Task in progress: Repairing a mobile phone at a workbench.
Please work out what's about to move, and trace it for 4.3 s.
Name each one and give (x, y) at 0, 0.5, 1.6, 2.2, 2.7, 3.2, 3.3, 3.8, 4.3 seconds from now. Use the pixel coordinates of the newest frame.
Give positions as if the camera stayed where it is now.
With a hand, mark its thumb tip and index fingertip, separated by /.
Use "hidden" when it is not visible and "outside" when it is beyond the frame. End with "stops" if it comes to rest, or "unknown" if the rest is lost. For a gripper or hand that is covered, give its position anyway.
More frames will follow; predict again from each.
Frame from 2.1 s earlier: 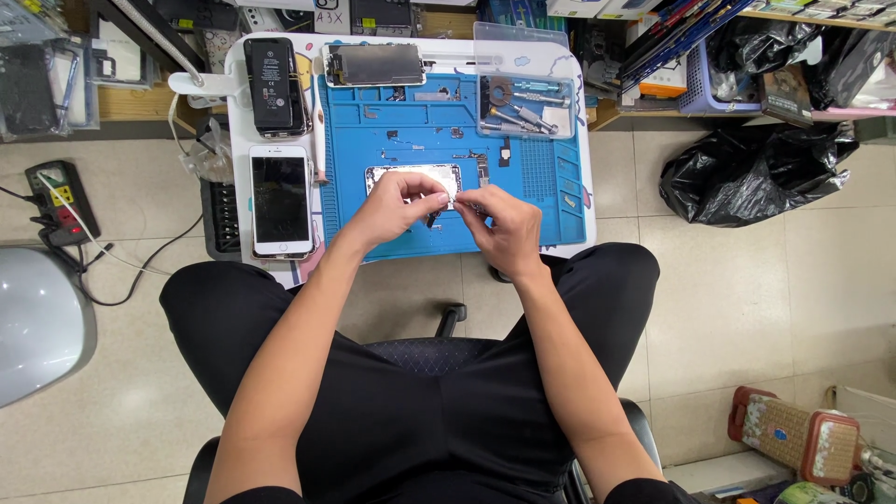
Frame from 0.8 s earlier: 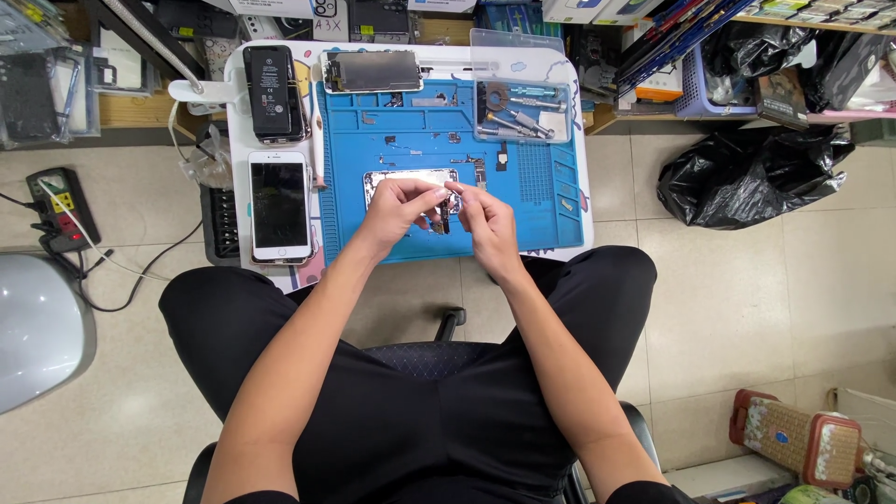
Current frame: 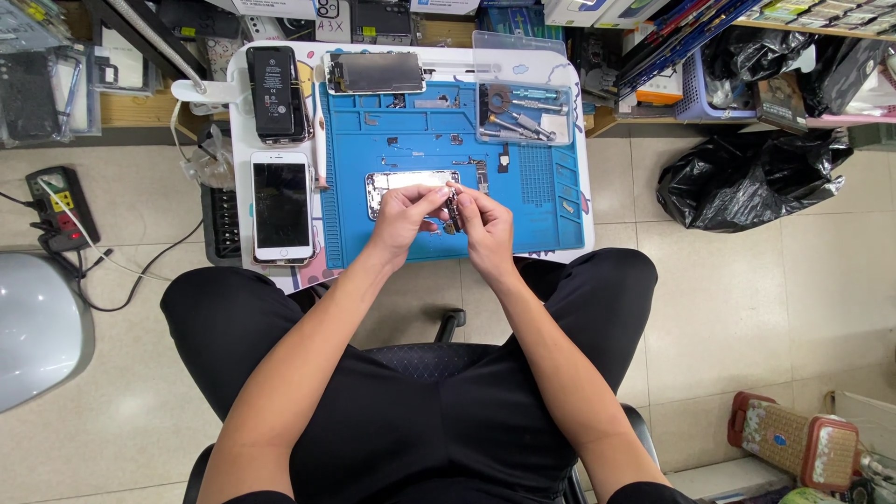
left hand: (446, 189)/(449, 193) (446, 188)/(450, 191) (445, 188)/(449, 191) (445, 188)/(448, 191) (446, 190)/(449, 193) (446, 190)/(449, 194) (446, 190)/(450, 194) (451, 201)/(453, 194) (446, 207)/(454, 206)
right hand: (462, 196)/(447, 183) (464, 193)/(448, 181) (468, 193)/(450, 178) (464, 193)/(449, 179) (469, 191)/(452, 179) (469, 190)/(451, 178) (469, 189)/(451, 179) (463, 205)/(459, 201) (464, 213)/(460, 213)

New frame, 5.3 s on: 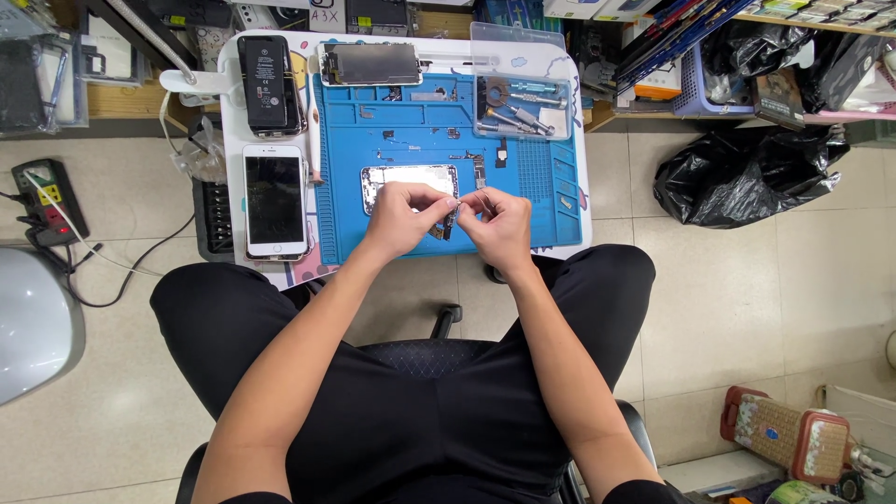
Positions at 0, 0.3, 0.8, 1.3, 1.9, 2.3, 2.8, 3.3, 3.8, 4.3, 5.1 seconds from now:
black flex cable assembly: (447, 223) (450, 219) (453, 195) (435, 209) (341, 120) (333, 106) (359, 122) (353, 114) (337, 110) (320, 106) (319, 108)
metal tweezers: (489, 204) (490, 201) (484, 208) (461, 220) (472, 210) (470, 211) (467, 211) (467, 213) (469, 213) (467, 212) (490, 201)
left hand: (447, 203)/(452, 198) (449, 199)/(452, 196) (454, 189)/(453, 173) (441, 187)/(441, 194) (323, 115)/(333, 105) (328, 110)/(327, 92) (357, 126)/(358, 106) (369, 142)/(371, 132) (343, 114)/(337, 92) (337, 119)/(326, 91) (348, 137)/(325, 117)
right hand: (465, 210)/(459, 208) (464, 206)/(457, 204) (455, 200)/(454, 197) (450, 205)/(435, 200) (454, 200)/(449, 190) (450, 200)/(446, 195) (449, 202)/(443, 197) (452, 202)/(444, 196) (451, 201)/(445, 196) (450, 202)/(443, 197) (470, 198)/(476, 176)

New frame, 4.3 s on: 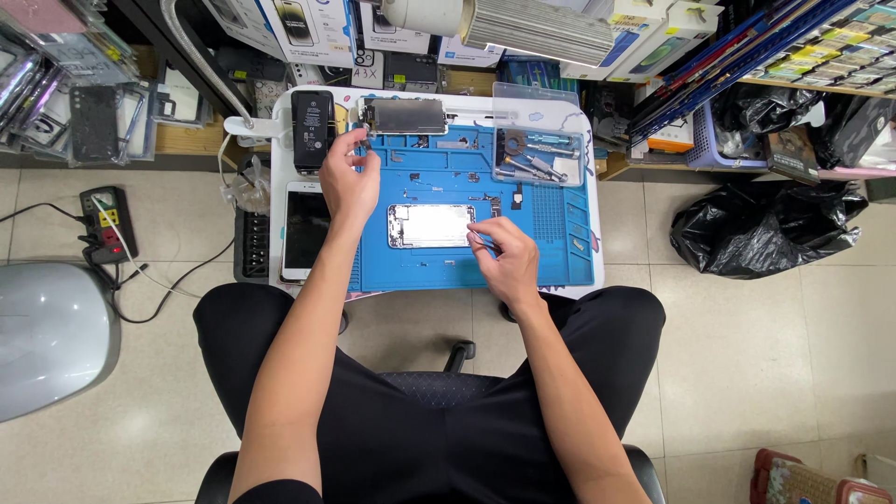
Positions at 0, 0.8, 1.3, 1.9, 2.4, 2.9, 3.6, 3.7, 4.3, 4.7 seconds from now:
metal tweezers: (486, 242) (508, 233) (573, 228) hidden hidden hidden hidden hidden hidden hidden
left hand: (374, 157)/(365, 133) (382, 173)/(363, 155) (457, 243)/(460, 227) (462, 247)/(464, 225) (461, 247)/(464, 225) (460, 247)/(465, 229) stops
right hand: (471, 232)/(465, 228) (489, 230)/(495, 210) (564, 226)/(567, 224) (521, 226)/(517, 227) (488, 239)/(483, 236) stops

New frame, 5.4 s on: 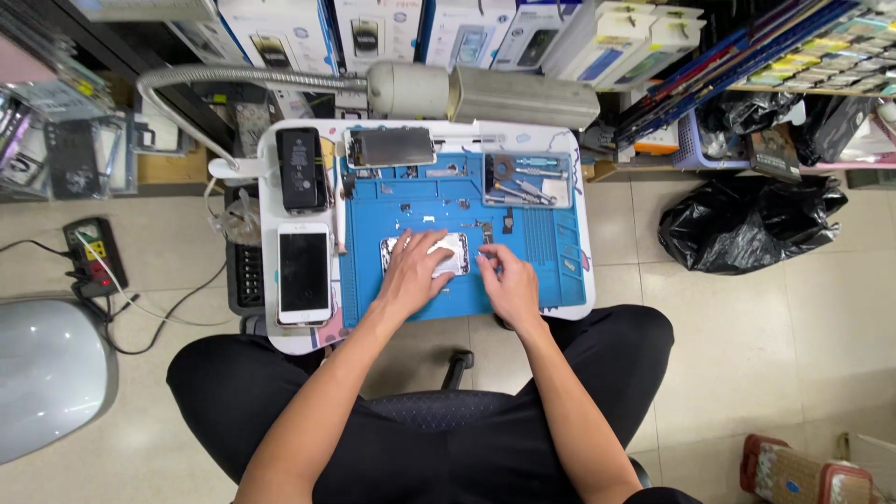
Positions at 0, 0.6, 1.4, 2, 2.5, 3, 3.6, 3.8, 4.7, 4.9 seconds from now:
metal tweezers: (494, 262) (489, 260) (487, 250) (485, 249) (482, 251) (483, 250) (483, 252) (482, 253) (492, 232) (502, 226)
left hand: (451, 278)/(450, 257) (451, 281)/(453, 252) (446, 274)/(449, 245) (447, 270)/(450, 245) (441, 271)/(444, 242) (446, 272)/(448, 240) (450, 272)/(451, 239) (450, 272)/(450, 239) (432, 218)/(434, 215) (425, 204)/(426, 201)
right hand: (482, 263)/(480, 255) (486, 271)/(485, 254) (481, 254)/(478, 247) (483, 252)/(480, 247) (476, 257)/(478, 250) (479, 256)/(479, 250) (478, 256)/(478, 253) (479, 256)/(478, 254) (485, 235)/(482, 228) (493, 228)/(493, 220)

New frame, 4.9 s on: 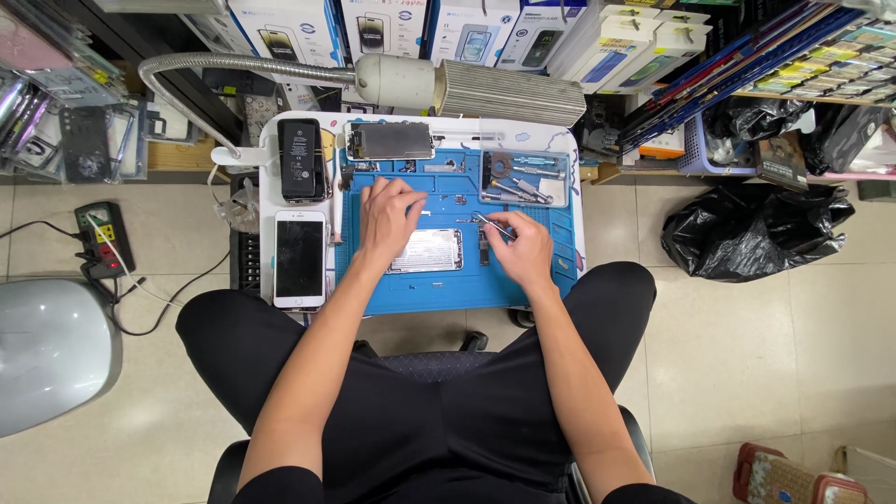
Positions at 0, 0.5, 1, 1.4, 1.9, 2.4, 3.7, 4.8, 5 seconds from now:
metal tweezers: (497, 227) (495, 223) (495, 222) (495, 224) (492, 231) (487, 243) (481, 245) (489, 231) (491, 228)
left hand: (422, 202)/(423, 199) (402, 180)/(401, 180) (401, 176)/(400, 177) (401, 175)/(399, 176) (406, 172)/(402, 175) (453, 269)/(454, 232) (454, 268)/(456, 239) (427, 199)/(424, 200) (401, 182)/(398, 183)
right hand: (487, 229)/(488, 221) (487, 224)/(489, 217) (487, 225)/(488, 219) (487, 227)/(487, 220) (483, 235)/(483, 228) (480, 246)/(479, 242) (479, 247)/(476, 241) (478, 236)/(477, 228) (482, 232)/(481, 225)

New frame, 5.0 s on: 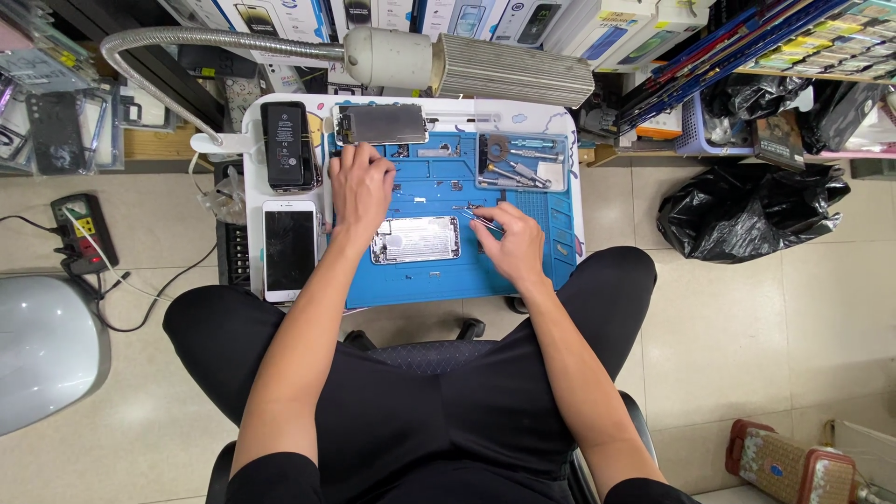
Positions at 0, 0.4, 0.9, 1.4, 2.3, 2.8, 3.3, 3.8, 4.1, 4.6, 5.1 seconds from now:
metal tweezers: (484, 220) (490, 221) (502, 217) (507, 220) (560, 201) (551, 218) (543, 235) stops
silver precision screwdriver: (529, 172) (529, 172) (529, 172) (529, 172) (529, 172) (529, 172) (531, 175) (529, 168) (548, 177) (513, 218) (496, 212)
left hand: (391, 172)/(388, 173) (394, 165)/(390, 167) (410, 172)/(409, 171) (422, 202)/(420, 199) (416, 248)/(420, 219) (417, 259)/(422, 224) (417, 260)/(424, 220) (412, 259)/(421, 218) (412, 261)/(422, 216) (412, 247)/(420, 216) (413, 215)/(425, 209)
right hand: (475, 224)/(473, 216) (476, 225)/(475, 217) (479, 223)/(478, 215) (479, 228)/(479, 220) (552, 198)/(558, 196) (543, 200)/(549, 197) (536, 188)/(547, 192) (521, 175)/(528, 165) (540, 177)/(544, 165) (501, 211)/(499, 202) (485, 205)/(484, 228)

